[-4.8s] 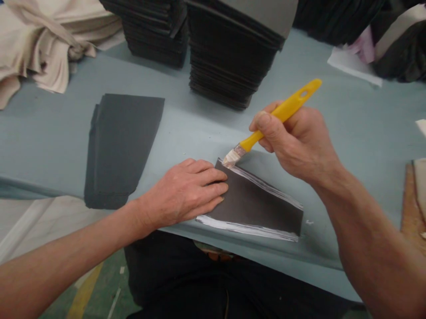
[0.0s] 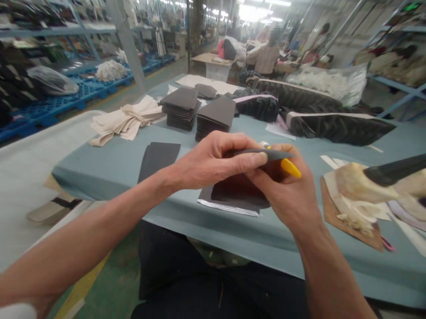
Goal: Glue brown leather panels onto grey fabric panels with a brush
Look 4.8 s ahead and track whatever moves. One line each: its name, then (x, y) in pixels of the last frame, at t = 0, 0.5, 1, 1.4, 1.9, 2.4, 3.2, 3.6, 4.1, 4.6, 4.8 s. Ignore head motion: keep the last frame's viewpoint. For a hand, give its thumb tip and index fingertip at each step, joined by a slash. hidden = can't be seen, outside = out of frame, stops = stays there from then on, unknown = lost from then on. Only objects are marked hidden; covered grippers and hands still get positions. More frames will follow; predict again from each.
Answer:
yellow-handled glue brush: (285, 162) (330, 167) (327, 183) (301, 192) (290, 194) (286, 196) (282, 197) stops
brown leather panel with grey back: (245, 179) (285, 163) (285, 172) (251, 182) (245, 188) (241, 193) (238, 196) stops
left hand: (277, 164)/(270, 166) (200, 154)/(210, 145) (236, 183)/(238, 181) (232, 171)/(226, 170) (219, 176)/(214, 173) (212, 177)/(205, 175) (215, 185)/(209, 186) stops
right hand: (240, 163)/(264, 163) (283, 151)/(290, 151) (295, 167)/(307, 166) (276, 190)/(293, 188) (265, 202)/(279, 201) (265, 206)/(277, 206) (263, 207)/(274, 205) stops

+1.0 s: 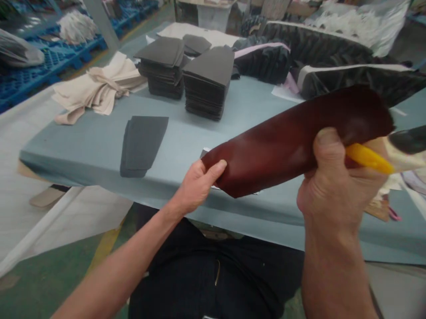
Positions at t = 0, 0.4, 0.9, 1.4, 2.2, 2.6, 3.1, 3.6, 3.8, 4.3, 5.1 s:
yellow-handled glue brush: (359, 154) (311, 166) (296, 169) (291, 172) (286, 173) stops
brown leather panel with grey back: (298, 142) (250, 158) (243, 165) (239, 170) (235, 174) stops
left hand: (231, 160)/(235, 158) (226, 145)/(221, 145) (213, 153)/(207, 150) (206, 154)/(197, 152) (209, 163)/(202, 165) (209, 163)/(204, 166) (208, 166)/(205, 166) stops
right hand: (314, 134)/(330, 131) (279, 166)/(300, 162) (265, 180)/(281, 177) (265, 184)/(279, 183) (263, 184)/(275, 182) stops

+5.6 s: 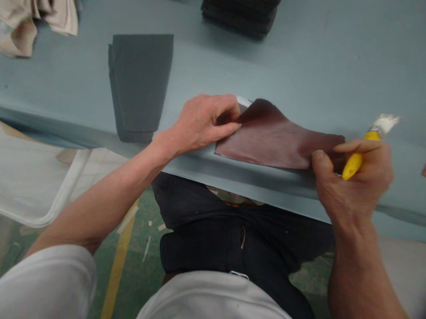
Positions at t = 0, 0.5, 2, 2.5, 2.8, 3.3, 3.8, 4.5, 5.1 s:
yellow-handled glue brush: (368, 144) (368, 144) (378, 143) (380, 136) (376, 135) (373, 135) (374, 125) (367, 129) (366, 128)
brown leather panel with grey back: (277, 140) (277, 142) (276, 142) (273, 139) (272, 138) (271, 137) (269, 135) stops
left hand: (235, 125)/(234, 126) (234, 127)/(233, 127) (230, 138)/(227, 132) (231, 136)/(227, 126) stops
right hand: (314, 157)/(331, 150) (314, 157)/(332, 151) (316, 154)/(334, 150) (320, 149)/(333, 146) (321, 148)/(330, 143) (322, 146)/(329, 142) (318, 143)/(327, 141) (313, 139)/(323, 139) (310, 138)/(322, 138)

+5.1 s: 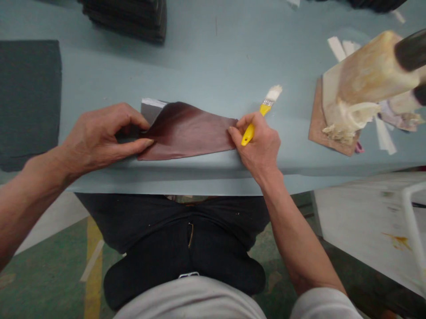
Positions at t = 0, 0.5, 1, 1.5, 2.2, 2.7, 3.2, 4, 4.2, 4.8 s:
left hand: (151, 141)/(145, 131) (151, 143)/(146, 134) (150, 144)/(148, 137) (148, 140)/(149, 138) (145, 134)/(146, 135) (147, 135)/(147, 135) (147, 134)/(148, 135) (147, 136)/(149, 134) (147, 136)/(150, 135) (153, 134)/(153, 132)

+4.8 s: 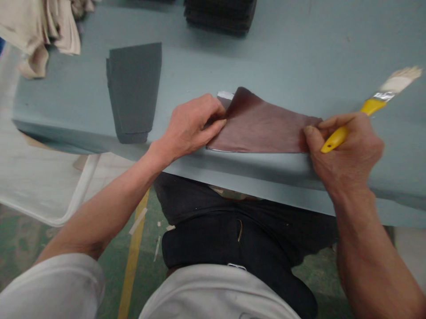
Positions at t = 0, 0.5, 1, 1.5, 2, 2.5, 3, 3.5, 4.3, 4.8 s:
yellow-handled glue brush: (368, 109) (370, 109) (369, 109) (368, 110) (368, 110) (366, 109) (366, 109) (367, 109) (363, 109) (402, 105)
left hand: (221, 124)/(221, 122) (221, 122)/(221, 121) (222, 123)/(221, 121) (221, 122)/(220, 122) (219, 122)/(218, 122) (218, 122)/(214, 124) stops
right hand: (310, 131)/(320, 126) (311, 132)/(320, 127) (312, 130)/(321, 127) (311, 131)/(319, 128) (311, 130)/(318, 128) (306, 128)/(312, 127) (306, 131)/(313, 127) (306, 131)/(315, 126) (304, 128)/(313, 125) (324, 125)/(336, 122)

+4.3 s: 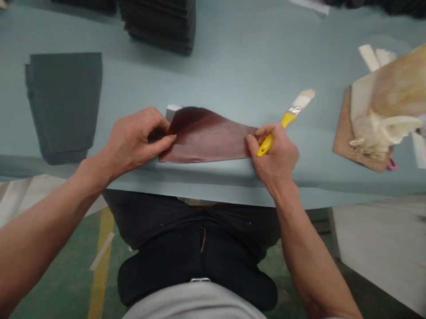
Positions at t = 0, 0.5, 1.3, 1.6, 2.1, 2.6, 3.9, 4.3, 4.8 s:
yellow-handled glue brush: (286, 121) (305, 119) (258, 119) (257, 121) (259, 120) (258, 119) (254, 123) stops
left hand: (173, 139)/(166, 136) (173, 139)/(166, 137) (174, 140)/(169, 138) (173, 140)/(169, 138) (168, 146)/(165, 144) (169, 151)/(164, 144) (167, 153)/(177, 147) (164, 150)/(180, 136) (167, 151)/(184, 122)
right hand: (251, 137)/(257, 135) (262, 135)/(270, 132) (229, 146)/(230, 145) (229, 147)/(230, 144) (228, 146)/(231, 143) (228, 146)/(230, 142) stops

